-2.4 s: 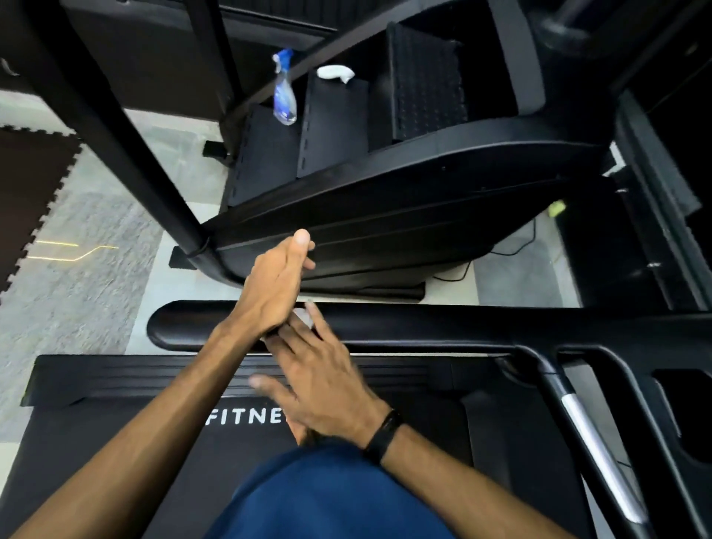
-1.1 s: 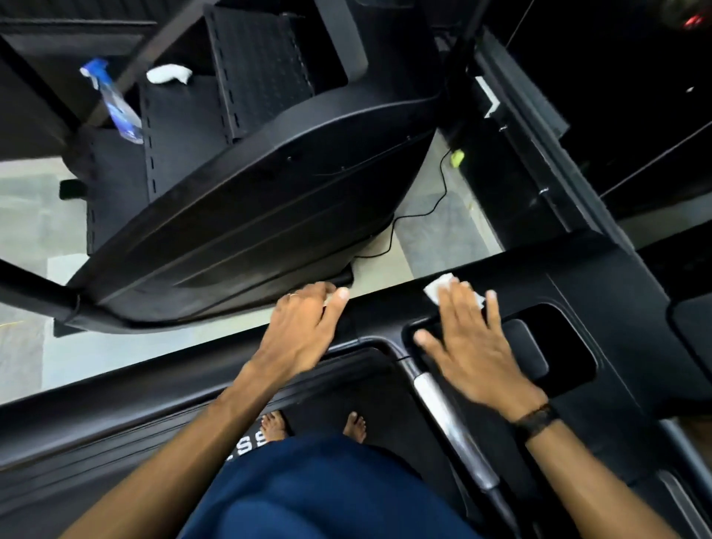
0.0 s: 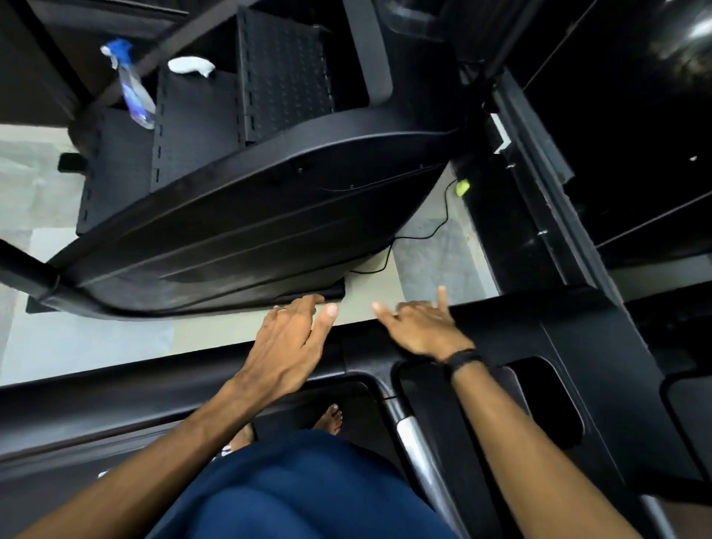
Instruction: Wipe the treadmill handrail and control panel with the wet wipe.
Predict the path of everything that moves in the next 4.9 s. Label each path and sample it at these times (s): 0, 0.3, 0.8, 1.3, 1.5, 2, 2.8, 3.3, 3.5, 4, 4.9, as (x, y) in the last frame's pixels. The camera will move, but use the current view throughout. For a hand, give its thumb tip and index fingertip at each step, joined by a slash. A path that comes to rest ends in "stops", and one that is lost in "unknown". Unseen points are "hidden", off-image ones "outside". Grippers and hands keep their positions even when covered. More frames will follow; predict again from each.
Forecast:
white wet wipe: (422, 333) (416, 333) (517, 342) (526, 327) (500, 305) (506, 317) (515, 338) (553, 336) (618, 340) (519, 294) (502, 322)
left hand: (332, 305)/(327, 301) (375, 308)/(363, 298) (420, 326)/(397, 306) (422, 325)/(402, 306) (423, 323)/(401, 304) (420, 315)/(396, 296) (439, 327)/(415, 303) (479, 331)/(454, 303) (481, 329)/(457, 303) (476, 322)/(456, 300) (471, 320)/(457, 303)
right hand: (376, 305)/(401, 319) (409, 377)/(431, 320) (478, 378)/(516, 333) (501, 354)/(527, 317) (456, 323)/(473, 300) (439, 296)/(452, 306) (487, 374)/(520, 332) (539, 360)/(574, 329) (554, 340)/(592, 325) (518, 301)/(514, 293) (465, 356)/(493, 317)

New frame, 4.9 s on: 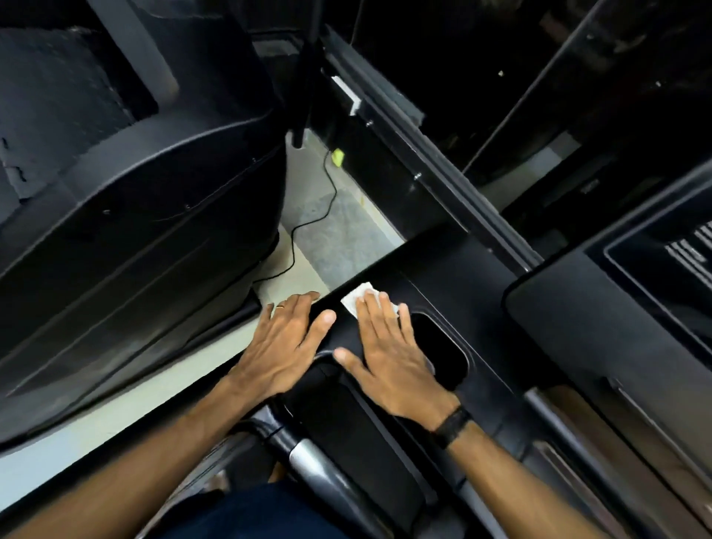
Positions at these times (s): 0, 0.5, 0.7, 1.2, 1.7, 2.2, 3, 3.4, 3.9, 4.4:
white wet wipe: (362, 300) (397, 393) (462, 457) (367, 372) (352, 364) (434, 454) (477, 417) (457, 432) (499, 366) (491, 371)
left hand: (327, 314)/(323, 295) (334, 324)/(328, 306) (337, 325)/(330, 304) (332, 318)/(332, 304) (328, 320)/(335, 302) (362, 321)/(360, 296) (389, 324)/(387, 292) stops
right hand: (334, 353)/(357, 297) (356, 444)/(404, 399) (392, 463)/(457, 467) (365, 402)/(370, 377) (352, 384)/(359, 371) (413, 494)/(430, 462) (428, 414)/(471, 408) (389, 451)/(438, 438) (452, 358)/(491, 364) (448, 364)/(485, 368)

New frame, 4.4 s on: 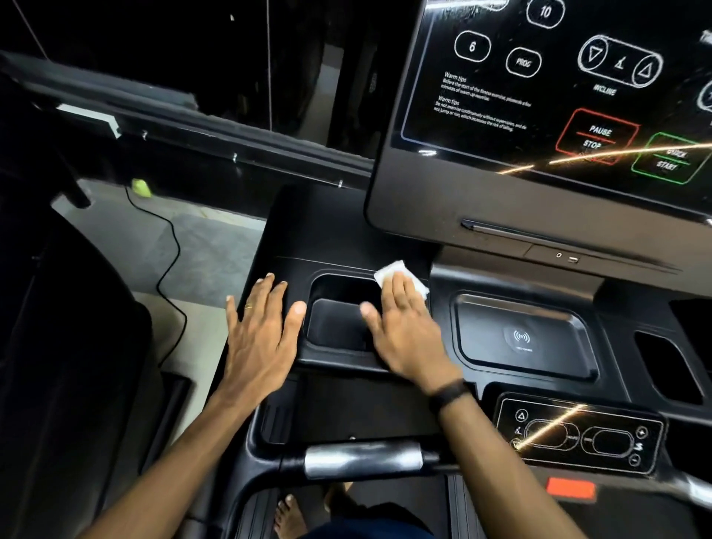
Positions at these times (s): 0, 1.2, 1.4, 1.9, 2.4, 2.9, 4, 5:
white wet wipe: (397, 277) (362, 222) (285, 244) (270, 232) (397, 262) (433, 279) (275, 371) (356, 380)
left hand: (296, 304)/(281, 281) (287, 297)/(281, 280) (284, 295)/(280, 279) (284, 294)/(281, 280) (284, 294)/(281, 284) (285, 299)/(280, 283) (207, 319)/(228, 317) (206, 351)/(224, 349)
right hand: (365, 298)/(392, 277) (324, 250)/(353, 234) (285, 269)/(298, 238) (257, 252)/(263, 236) (365, 297)/(401, 269) (385, 298)/(427, 283) (295, 361)/(282, 340) (348, 378)/(354, 338)

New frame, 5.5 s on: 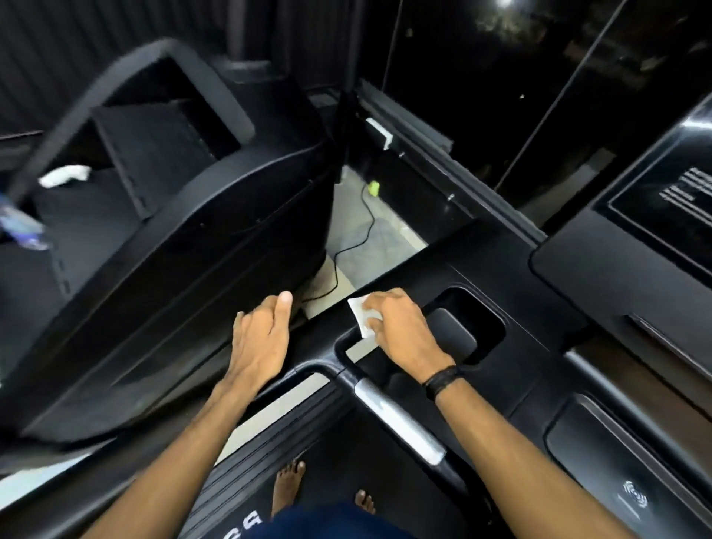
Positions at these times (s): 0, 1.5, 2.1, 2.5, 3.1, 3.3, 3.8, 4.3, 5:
white wet wipe: (363, 315) (469, 476) (434, 429) (390, 387) (486, 491) (408, 442) (338, 391) (339, 408) outside
left hand: (283, 292)/(290, 312) (350, 334)/(353, 314) (347, 330)/(353, 317) (346, 330)/(354, 317) (346, 335)/(354, 316) (345, 334)/(355, 315) (340, 325)/(353, 315) (342, 329)/(353, 314) (365, 373)/(370, 341)
right hand: (377, 319)/(369, 317) outside/(483, 484) (407, 501)/(442, 469) (319, 400)/(364, 373) (386, 479)/(476, 512) (322, 398)/(403, 443) (281, 390)/(343, 373) (317, 410)/(342, 424) (491, 509)/outside

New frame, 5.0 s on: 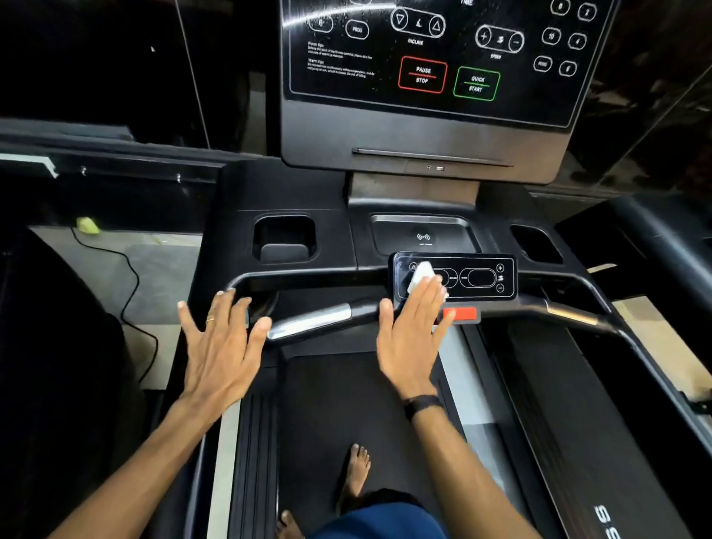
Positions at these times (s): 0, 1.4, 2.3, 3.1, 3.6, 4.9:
white wet wipe: (424, 277) (428, 254) (399, 248) (412, 251) (462, 252) (469, 252)
left hand: (263, 318)/(242, 305) (359, 334)/(344, 306) (357, 319)/(351, 311) (378, 320)/(360, 305) (381, 325)/(365, 304) (368, 314)/(368, 305)
right hand: (389, 300)/(428, 283) (396, 283)/(432, 257) (382, 296)/(409, 260) (412, 291)/(434, 254) (448, 286)/(470, 253) (461, 286)/(488, 256)

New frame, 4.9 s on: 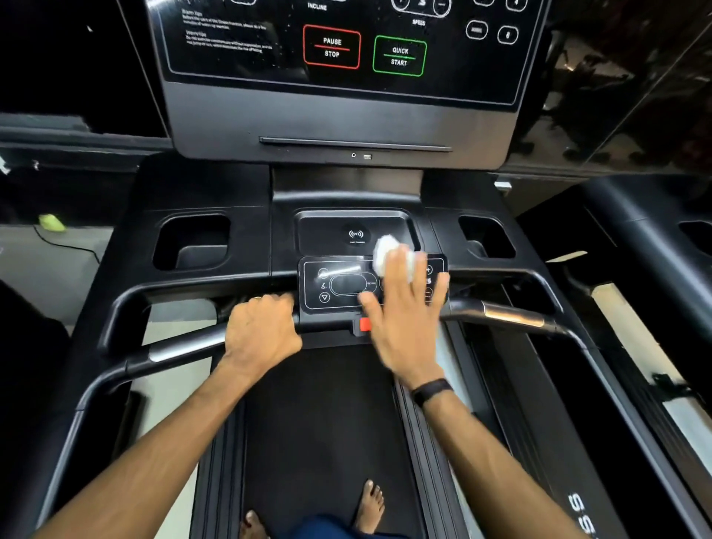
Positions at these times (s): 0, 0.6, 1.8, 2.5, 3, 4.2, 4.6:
white wet wipe: (389, 255) (438, 267) (318, 316) (454, 323) (418, 319) (407, 319) (408, 321)
left hand: (280, 326)/(283, 315) (289, 336)/(280, 294) (291, 334)/(278, 312) (285, 337)/(279, 323) stops
right hand: (378, 293)/(412, 257) (403, 304)/(438, 274) (306, 359)/(337, 309) (423, 312)/(462, 322) (381, 342)/(422, 322) (404, 335)/(400, 315) (411, 332)/(401, 316)

